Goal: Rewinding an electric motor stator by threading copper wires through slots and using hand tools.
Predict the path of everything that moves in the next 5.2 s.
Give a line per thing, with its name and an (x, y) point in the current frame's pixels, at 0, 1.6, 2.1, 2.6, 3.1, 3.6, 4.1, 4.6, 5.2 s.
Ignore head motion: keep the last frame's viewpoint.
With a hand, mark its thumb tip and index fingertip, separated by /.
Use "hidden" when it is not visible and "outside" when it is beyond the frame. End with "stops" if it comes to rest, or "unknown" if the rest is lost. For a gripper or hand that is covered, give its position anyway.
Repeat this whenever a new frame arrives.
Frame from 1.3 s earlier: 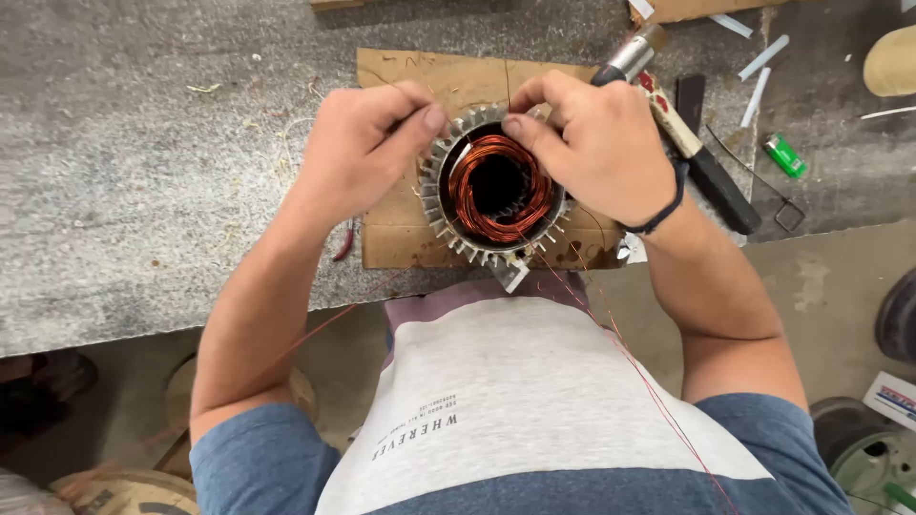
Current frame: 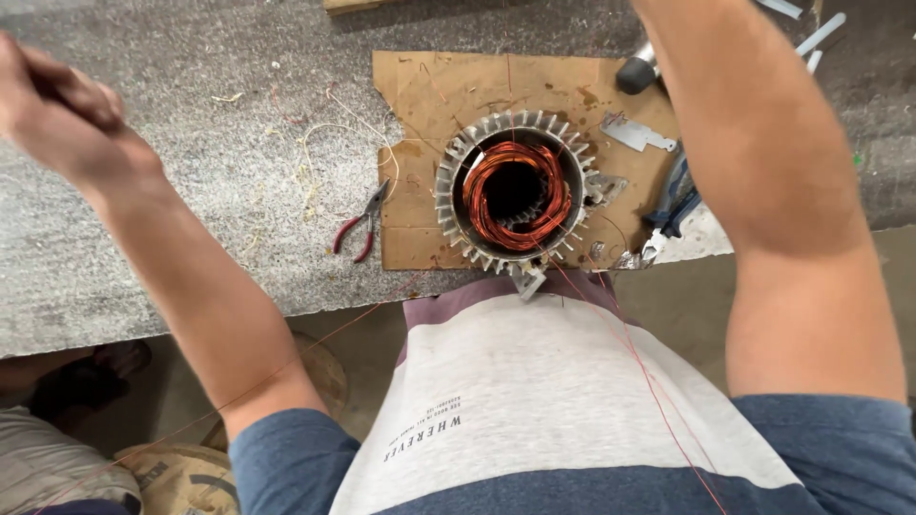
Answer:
left hand: outside/(60, 80) (289, 337)/(316, 366) (75, 432)/(137, 442) (468, 424)/(480, 392) (548, 300)/(547, 287) (522, 444)/(518, 439) outside (493, 390)/(493, 377) (536, 294)/(546, 271)
right hand: (538, 2)/(565, 23) (721, 74)/(701, 83) unknown

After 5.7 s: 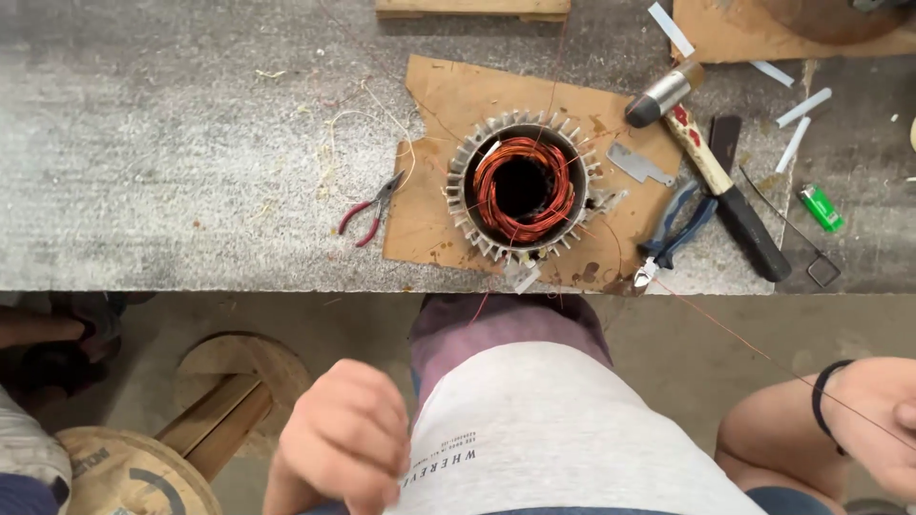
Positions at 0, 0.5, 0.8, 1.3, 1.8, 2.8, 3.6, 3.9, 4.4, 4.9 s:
left hand: (353, 509)/(396, 488) (346, 410)/(381, 404) (557, 333)/(597, 318) (491, 383)/(520, 401) outside/(429, 514) (410, 499)/(394, 491) (522, 389)/(546, 372) (537, 337)/(555, 334) (532, 315)/(561, 318) (528, 281)/(557, 281)

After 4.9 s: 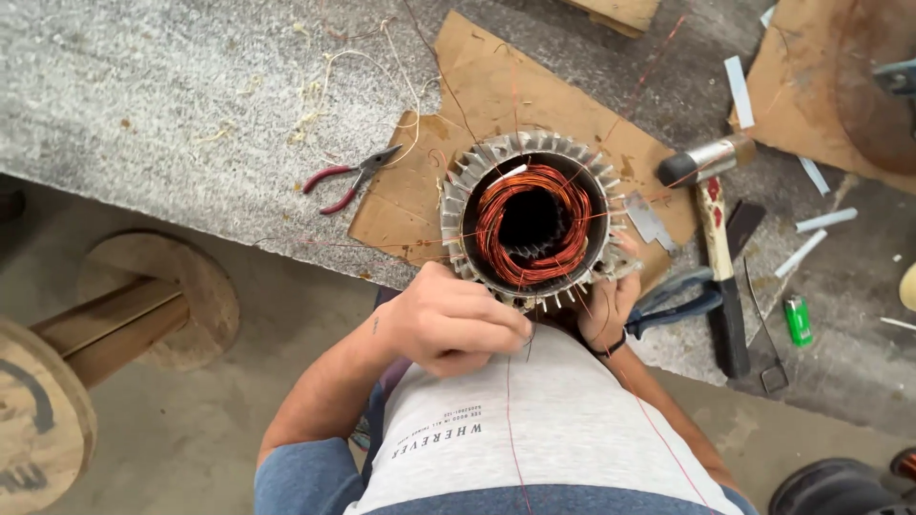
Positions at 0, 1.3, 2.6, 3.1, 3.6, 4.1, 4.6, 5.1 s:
finned motor stator with copper windings and lead wires: (532, 220) (522, 227) (541, 212) (539, 207) (541, 235) (528, 285) (522, 258) (535, 212)
left hand: (493, 346)/(524, 353) (455, 327)/(453, 319) (440, 274)/(467, 158) (436, 281)/(469, 163) (445, 280)/(458, 178) (524, 268)/(527, 230) (481, 336)/(458, 302) outside
right hand: (603, 263)/(609, 233) (570, 296)/(605, 241) (530, 315)/(563, 279) (532, 308)/(557, 282) (551, 332)/(561, 312) (568, 347)/(584, 323) (568, 336)/(573, 325) (558, 314)/(569, 294)

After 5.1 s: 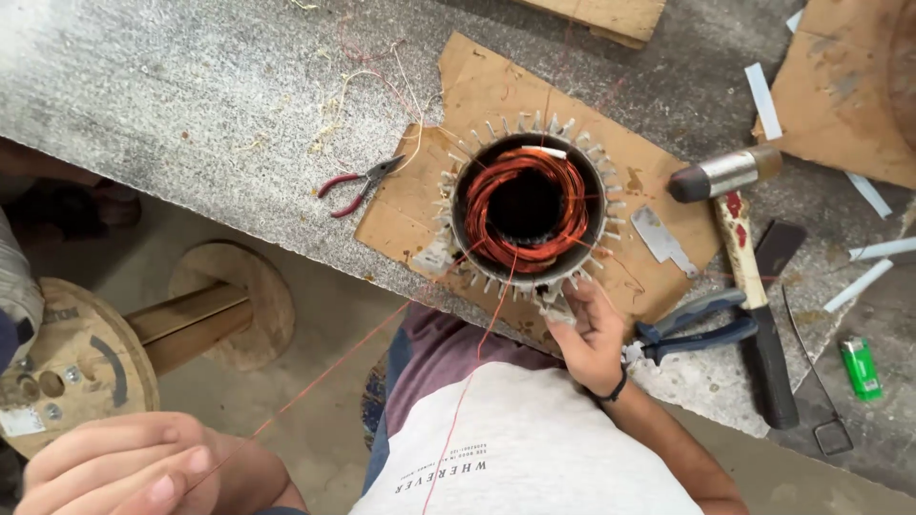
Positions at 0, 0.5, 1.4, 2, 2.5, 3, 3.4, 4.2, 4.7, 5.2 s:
finned motor stator with copper windings and lead wires: (525, 206) (527, 194) (528, 197) (529, 215) (533, 210) (531, 198) (534, 201) (528, 214) (540, 260) (536, 224)
right hand: (552, 316)/(564, 296) (550, 308)/(559, 284) (544, 303)/(558, 287) (539, 312)/(554, 290) (541, 307)/(554, 288) (542, 298)/(555, 292) (545, 302)/(553, 289) (543, 314)/(561, 306) (539, 318)/(557, 305) (536, 308)/(559, 282)

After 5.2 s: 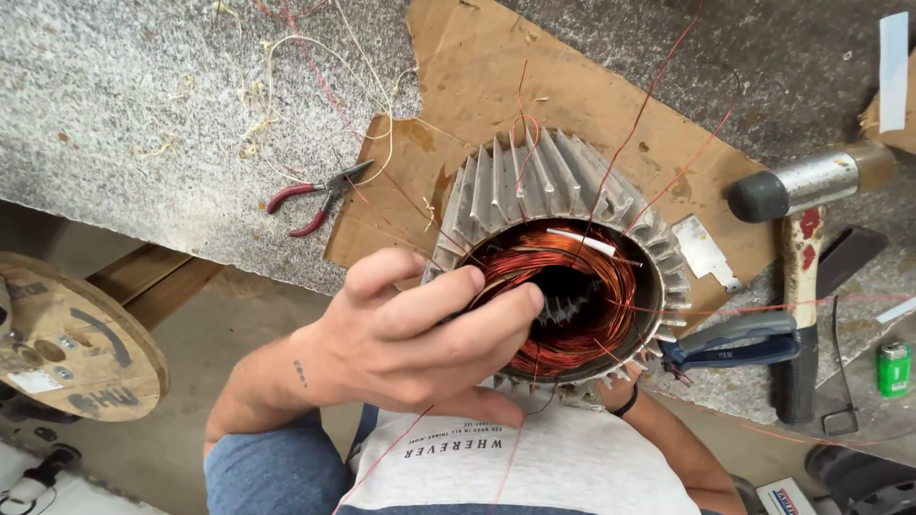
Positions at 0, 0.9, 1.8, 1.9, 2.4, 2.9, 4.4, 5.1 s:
finned motor stator with copper windings and lead wires: (552, 275) (546, 262) (543, 317) (544, 319) (539, 311) (547, 314) (541, 319) (554, 322)
left hand: (524, 431)/(517, 319) (528, 410)/(500, 335) (541, 421)/(510, 348) (542, 428)/(507, 353) (539, 421)/(508, 344) (532, 417)/(509, 336) (525, 428)/(507, 341) (524, 431)/(509, 344)
right hand: (546, 330)/(572, 297) (558, 346)/(573, 335) (581, 266)/(667, 274) (577, 269)/(668, 265) (578, 266)/(656, 185) (576, 269)/(686, 149) (581, 266)/(682, 118) (575, 266)/(679, 122)

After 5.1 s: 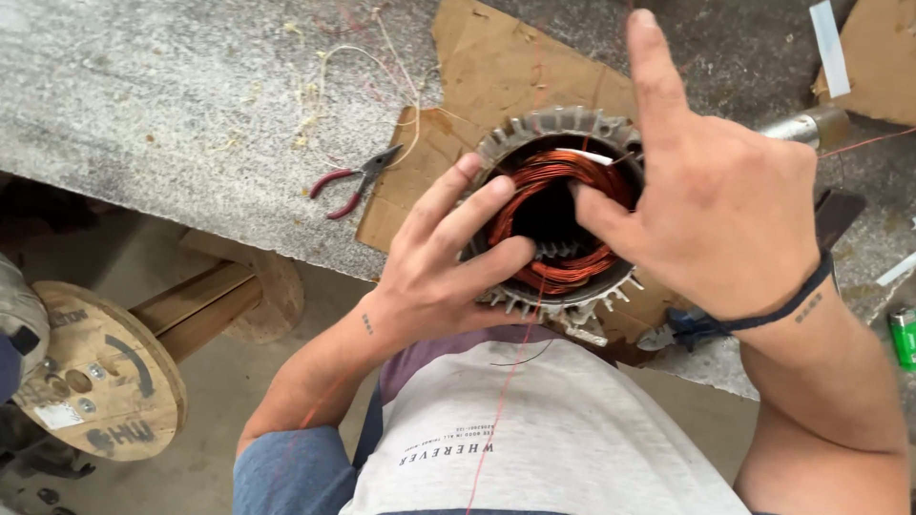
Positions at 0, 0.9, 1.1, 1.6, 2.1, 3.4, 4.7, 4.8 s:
finned motor stator with copper windings and lead wires: (561, 217) (548, 205) (530, 196) (512, 158) (503, 132) (524, 192) (552, 229) (552, 229)
left hand: (540, 325)/(523, 249) (527, 313)/(520, 240) (497, 310)/(517, 239) (509, 242)/(509, 228) (373, 248)/(406, 206) (392, 203)/(399, 201) (413, 181)/(444, 187) (407, 176)/(448, 180)
right hand: (578, 180)/(645, 16) (586, 181)/(654, 37) (614, 174)/(651, 68) (585, 164)/(582, 149) (566, 162)/(555, 170) (642, 247)/(641, 226) (611, 338)/(600, 335) (612, 336)/(600, 334)

